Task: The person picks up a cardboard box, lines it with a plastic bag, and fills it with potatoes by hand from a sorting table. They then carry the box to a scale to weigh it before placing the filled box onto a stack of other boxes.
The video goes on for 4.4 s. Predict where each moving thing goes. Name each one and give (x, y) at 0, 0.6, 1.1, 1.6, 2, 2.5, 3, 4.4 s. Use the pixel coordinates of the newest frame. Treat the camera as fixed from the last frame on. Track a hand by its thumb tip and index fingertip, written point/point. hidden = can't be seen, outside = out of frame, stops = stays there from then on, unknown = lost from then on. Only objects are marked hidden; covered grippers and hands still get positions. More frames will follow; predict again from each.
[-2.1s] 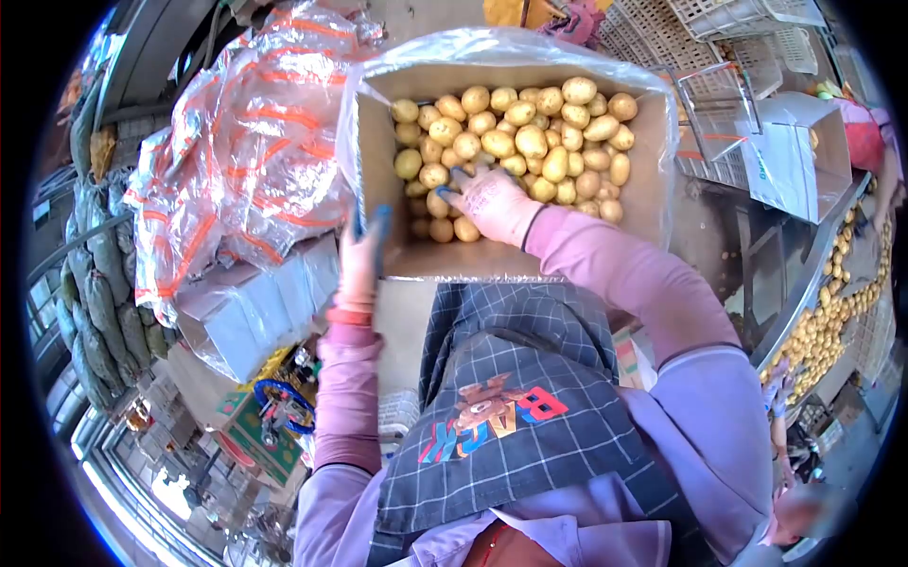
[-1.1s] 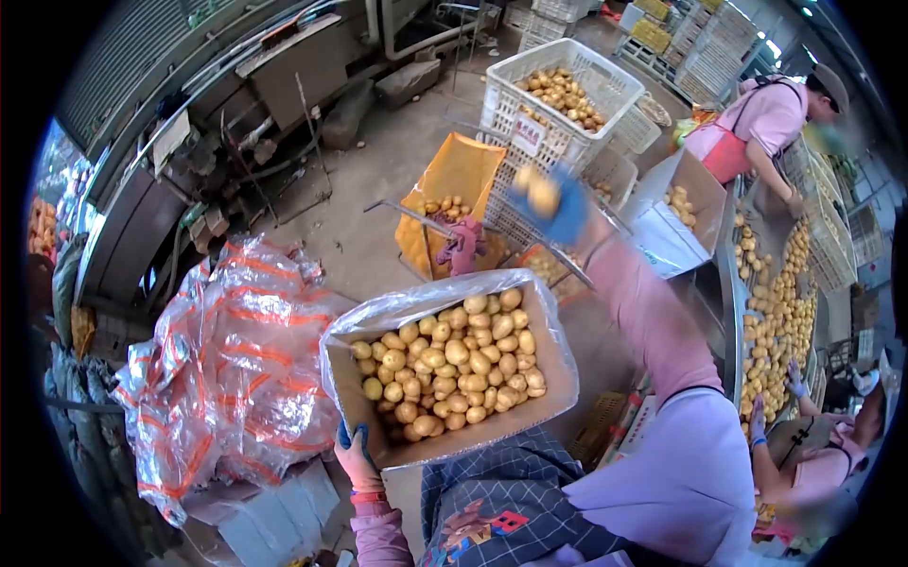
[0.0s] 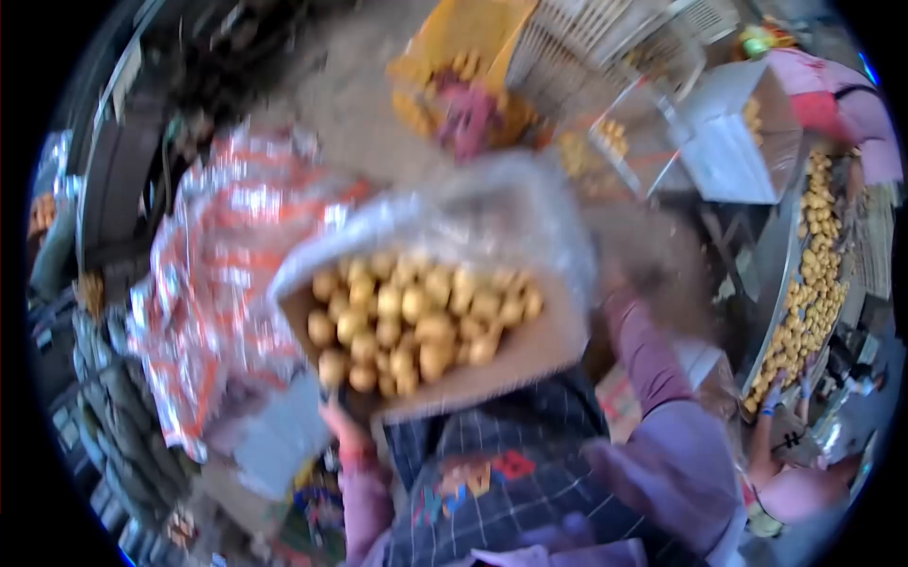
white cardboard box of potatoes: (433, 305) (426, 302) (460, 276) (458, 250) (439, 288) (440, 287) (437, 297) (441, 273)
clear plastic liner bag around potatoes: (447, 262) (410, 293) (437, 284) (454, 254) (415, 289) (408, 299) (414, 312) (429, 295)
left hand: (337, 375)/(334, 363) (342, 379)/(336, 365) (385, 344)/(396, 341) (378, 319)/(380, 320) (332, 399)/(335, 378) (349, 379)/(335, 361) (335, 383)/(322, 365) (356, 383)/(354, 368)
right hand: (594, 248)/(591, 239) (515, 137)/(524, 101) (532, 249)/(543, 227) (548, 262)/(563, 242) (574, 282)/(577, 263) (486, 211)/(494, 192) (438, 377)/(420, 374) (586, 296)/(575, 286)

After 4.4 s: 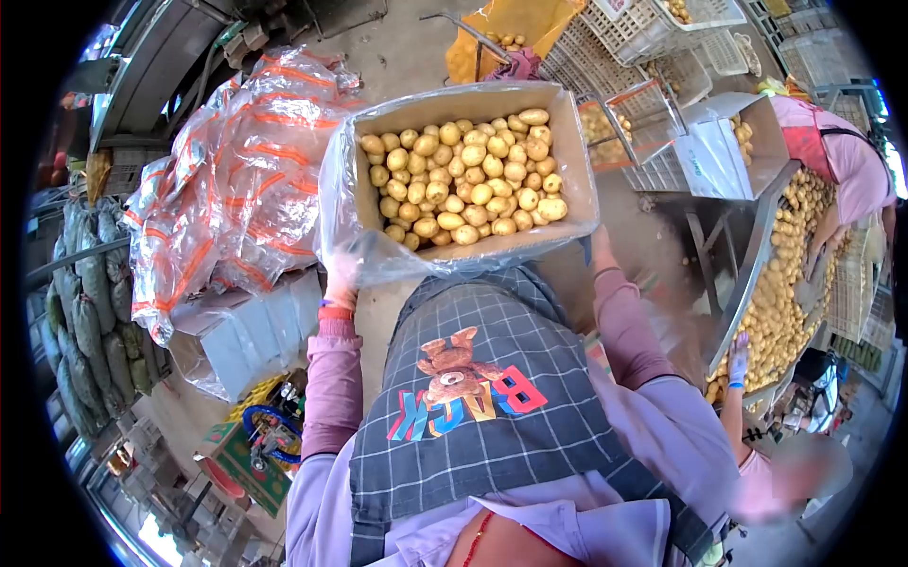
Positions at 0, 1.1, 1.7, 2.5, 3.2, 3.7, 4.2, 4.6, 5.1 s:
white cardboard box of potatoes: (465, 177) (490, 168) (374, 402) (381, 515) stops
clear plastic liner bag around potatoes: (457, 181) (479, 171) (368, 425) (374, 529) (368, 559) (380, 522) stops
left hand: (367, 247)/(368, 235) (376, 243)/(377, 246) (385, 457)/(386, 451) (417, 549)/(426, 550) (365, 562)/(364, 560) (398, 527)/(406, 522) (381, 521)/(377, 510) (384, 524)/(378, 513) (381, 530)/(381, 519)
right hand: (583, 220)/(574, 213) (569, 185)/(569, 176) (382, 408)/(383, 395) (353, 508)/(355, 504) (318, 512)/(324, 510) (355, 541)/(359, 537) (360, 514)/(363, 509) (366, 513)/(365, 505) (374, 537)/(372, 533)

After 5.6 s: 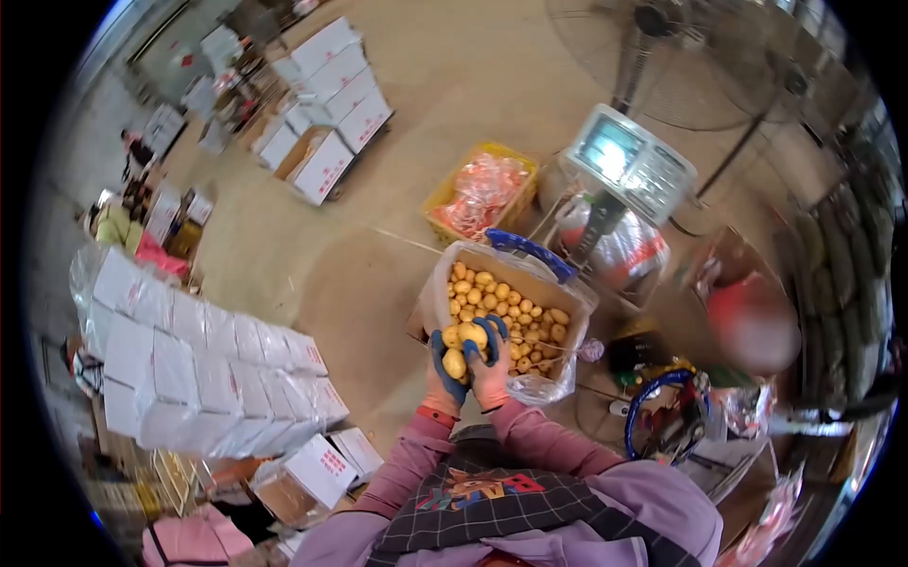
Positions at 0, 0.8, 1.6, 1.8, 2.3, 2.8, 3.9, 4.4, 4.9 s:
clear plastic liner bag around potatoes: (506, 320) (506, 320) (506, 320) (506, 320) (506, 320) (486, 332) (490, 323) stops
handful of potatoes: (463, 346) (387, 462) outside outside hidden hidden hidden hidden hidden
two small potatoes: hidden hidden hidden hidden hidden hidden (348, 414) (285, 554) hidden
left hand: (435, 335)/(465, 326) (346, 446)/(383, 431) outside/(238, 561) outside (297, 559)/(286, 544) (302, 464)/(299, 467) (334, 412)/(349, 396) (278, 563)/(271, 548) (299, 562)/(290, 550)
right hand: (466, 346)/(479, 324) (377, 485)/(393, 446) outside/(231, 560) outside (326, 561)/(332, 560) (452, 396)/(446, 389) (343, 419)/(330, 395) (330, 503)/(326, 495) (330, 509)/(323, 497)

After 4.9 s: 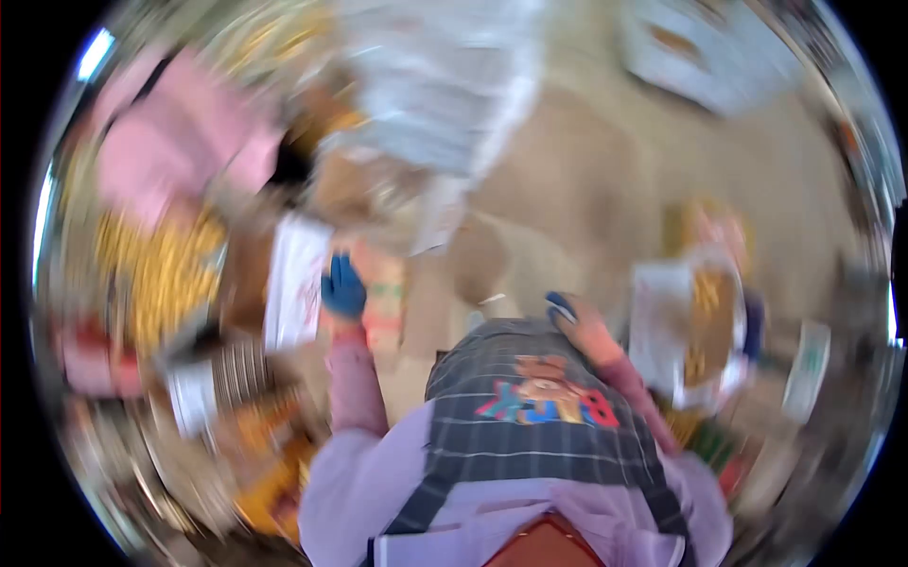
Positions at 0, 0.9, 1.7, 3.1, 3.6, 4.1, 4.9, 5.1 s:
small yellow potatoes: hidden hidden (712, 300) (306, 274) hidden hidden hidden hidden
left hand: (323, 274)/(333, 253) (625, 252)/(628, 261) (642, 243)/(637, 249) (282, 275)/(293, 254) (417, 248)/(431, 236) (601, 237)/(602, 230) (700, 274)/(687, 265) (712, 278)/(702, 268)
right hand: (554, 315)/(557, 295) (721, 384)/(717, 385) (709, 303)/(714, 301) (524, 272)/(520, 257) (604, 245)/(624, 220) (714, 331)/(711, 331) (714, 339)/(711, 340) (703, 408)/(701, 411)

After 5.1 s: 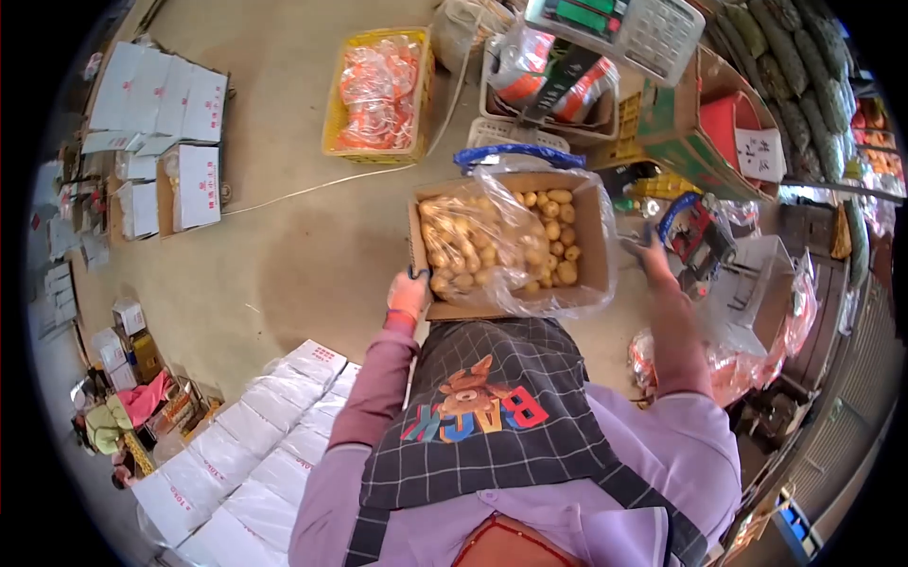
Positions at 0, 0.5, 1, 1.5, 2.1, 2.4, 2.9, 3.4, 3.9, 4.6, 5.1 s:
white cardboard box of potatoes: (508, 244) (507, 245) (492, 232) (232, 206) (131, 199) (145, 191) (141, 193) (148, 192) (128, 213) stops
clear plastic liner bag around potatoes: (514, 244) (497, 241) (467, 231) (220, 211) (140, 199) (149, 195) (143, 198) (153, 202) (151, 202) (148, 187) hidden
left hand: (428, 270)/(417, 275) (421, 277)/(416, 275) (388, 275)/(391, 272) (187, 254)/(195, 256) (140, 244)/(145, 248) (137, 228)/(142, 234) (136, 233)/(140, 239) (151, 233)/(156, 236) (153, 243)/(158, 246) (117, 294)/(121, 294) (116, 353)/(121, 351)
right hand: (623, 239)/(627, 230) (570, 243)/(581, 227) (583, 275)/(587, 262) (266, 190)/(281, 177) (142, 152)/(145, 148) (161, 148)/(167, 143) (152, 150)/(158, 144) (156, 150)/(160, 143) (152, 186)/(155, 190) (146, 161)/(150, 163) (119, 340)/(128, 357)

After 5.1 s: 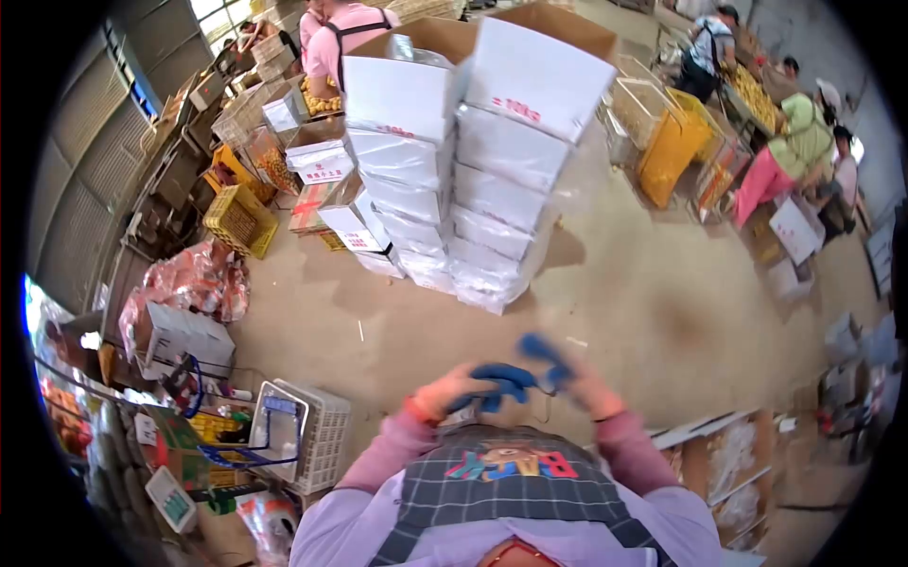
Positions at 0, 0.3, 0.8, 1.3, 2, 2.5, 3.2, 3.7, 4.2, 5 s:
empty white cardboard box: (355, 213) (355, 213) (355, 213) (355, 213) (355, 213) (381, 210) (352, 146) (352, 146) (363, 166) (381, 217)
empty clear plastic liner bag: hidden hidden hidden (355, 183) (355, 183) (379, 209) (354, 151) (360, 164) (372, 185) (381, 217)
left hand: (501, 388)/(521, 380) (210, 292)/(211, 264) (228, 84)/(242, 51) (324, 129)/(335, 134) (286, 239)/(288, 241) (333, 236)/(336, 233) (311, 160)/(317, 167) (347, 157)/(348, 162) (364, 162)/(365, 170) (323, 245)/(329, 248)
right hand: (560, 387)/(552, 353) (460, 312)/(444, 295) (379, 26)/(388, 28) (365, 99)/(351, 115) (344, 209)/(363, 202) (377, 258)/(383, 249) (321, 164)/(335, 160) (405, 151)/(408, 152) (417, 168)/(419, 171) (365, 243)/(367, 248)

